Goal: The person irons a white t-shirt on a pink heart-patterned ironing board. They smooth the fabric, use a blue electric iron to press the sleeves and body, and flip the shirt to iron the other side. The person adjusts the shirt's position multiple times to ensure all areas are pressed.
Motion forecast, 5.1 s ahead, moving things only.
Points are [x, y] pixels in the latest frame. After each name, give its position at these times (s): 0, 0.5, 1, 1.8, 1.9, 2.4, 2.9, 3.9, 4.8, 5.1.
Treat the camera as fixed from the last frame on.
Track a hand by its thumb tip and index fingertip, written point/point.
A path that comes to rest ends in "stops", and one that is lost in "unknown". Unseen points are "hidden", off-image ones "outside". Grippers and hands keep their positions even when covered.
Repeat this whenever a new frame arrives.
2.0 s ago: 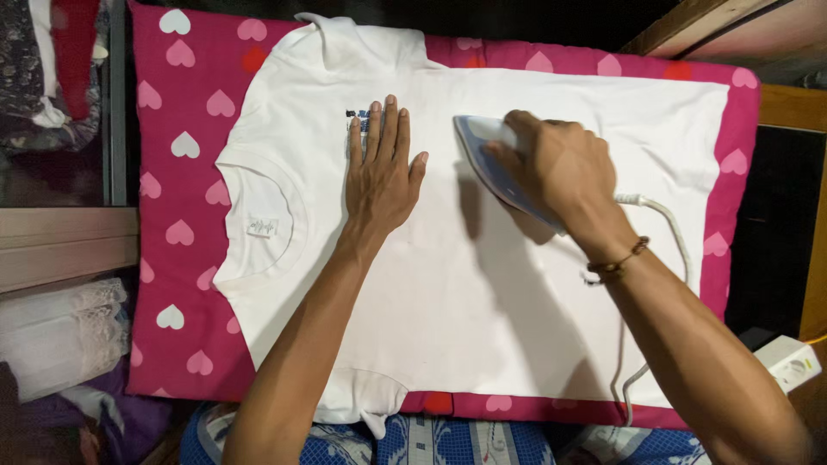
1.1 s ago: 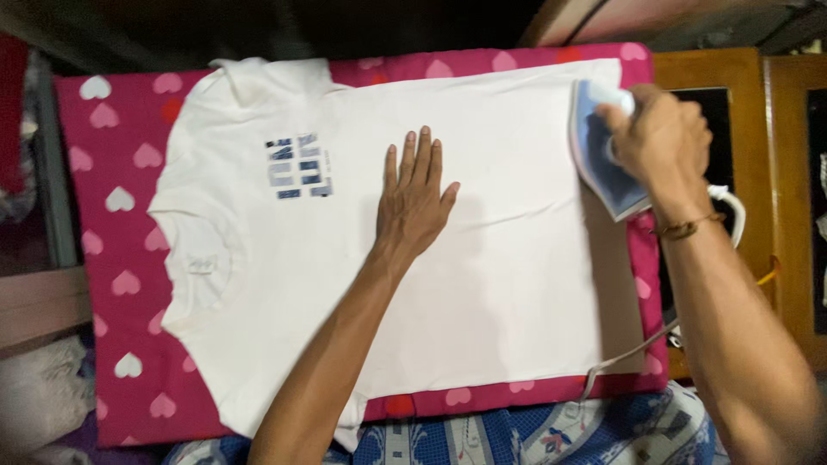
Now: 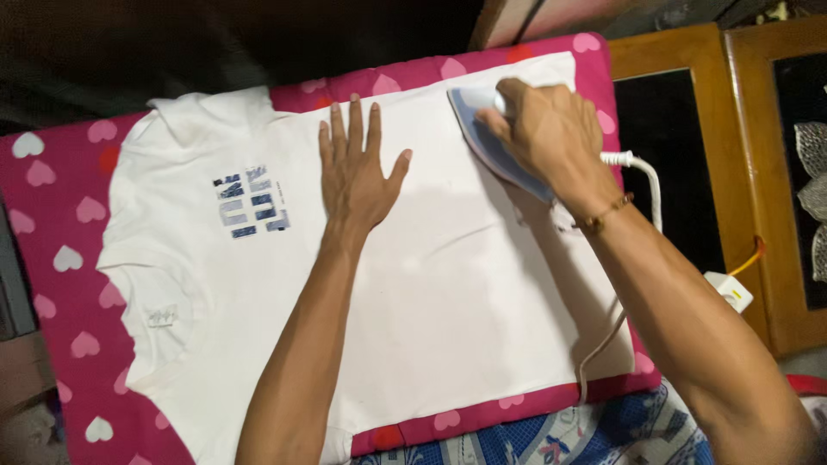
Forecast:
blue electric iron: [504, 142] [582, 137] [566, 156] [471, 272] [486, 244] [506, 281] [588, 334] [468, 378] [229, 335] [234, 375]
white t-shirt: [368, 269] [368, 269] [368, 269] [368, 269] [368, 269] [368, 269] [368, 269] [368, 269] [387, 232] [373, 240]
left hand: [409, 153]/[373, 106] [476, 193]/[448, 142] [458, 223]/[433, 175] [391, 267]/[369, 228] [392, 267]/[370, 228] [398, 270]/[369, 232] [481, 337]/[459, 291] [359, 371]/[328, 336] [189, 315]/[188, 309] [178, 321]/[178, 316]
right hand: [483, 114]/[510, 105] [564, 93]/[594, 93] [541, 125]/[569, 109] [447, 272]/[467, 254] [460, 235]/[487, 219] [486, 270]/[504, 242] [573, 309]/[594, 283] [434, 367]/[454, 333] [198, 342]/[219, 312] [197, 393]/[212, 356]

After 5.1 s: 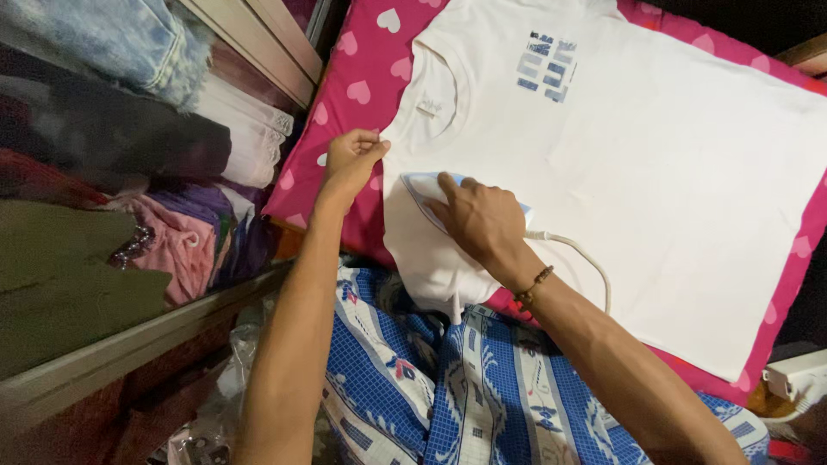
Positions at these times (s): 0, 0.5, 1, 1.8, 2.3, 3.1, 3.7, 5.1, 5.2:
blue electric iron: [457, 207] [437, 229] [512, 176] [465, 165] [539, 164] [489, 67] [467, 60] [478, 51] [475, 63]
white t-shirt: [594, 181] [595, 181] [588, 181] [586, 177] [590, 188] [581, 168] [586, 163] [586, 160] [582, 157]
left hand: [387, 145]/[384, 142] [389, 141]/[384, 138] [398, 127]/[389, 129] [386, 144]/[385, 128] [392, 130]/[387, 124] [419, 46]/[415, 50] [427, 54]/[422, 59] stops
right hand: [427, 200]/[445, 182] [401, 237]/[417, 216] [496, 162]/[515, 148] [444, 158]/[464, 145] [525, 147]/[548, 140] [475, 44]/[478, 18] [452, 39]/[456, 14] [459, 23]/outside [461, 41]/[460, 13]

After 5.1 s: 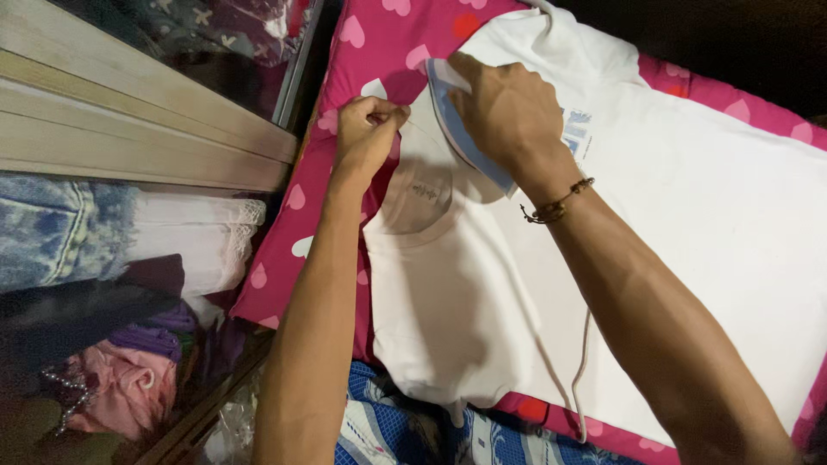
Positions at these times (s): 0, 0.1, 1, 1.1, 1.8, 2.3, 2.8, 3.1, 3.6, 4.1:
blue electric iron: [473, 127] [470, 141] [638, 159] [641, 166] [579, 168] [544, 149] [505, 135] [484, 118] [451, 138] [561, 219]
white t-shirt: [601, 248] [597, 244] [583, 255] [583, 255] [583, 255] [584, 251] [588, 248] [597, 249] [590, 244] [584, 243]
left hand: [405, 109]/[400, 115] [402, 110]/[399, 115] [464, 139]/[448, 96] [472, 142]/[453, 87] [466, 139]/[448, 86] [401, 108]/[385, 107] [399, 106]/[390, 112] [404, 112]/[396, 121] [398, 111]/[391, 117] [403, 138]/[389, 110]
right hand: [450, 95]/[453, 58] [452, 117]/[449, 80] [635, 118]/[650, 85] [639, 132]/[649, 101] [573, 136]/[575, 104] [537, 120]/[540, 83] [492, 103]/[496, 68] [467, 82]/[473, 47] [431, 114]/[433, 75] [546, 194]/[552, 156]

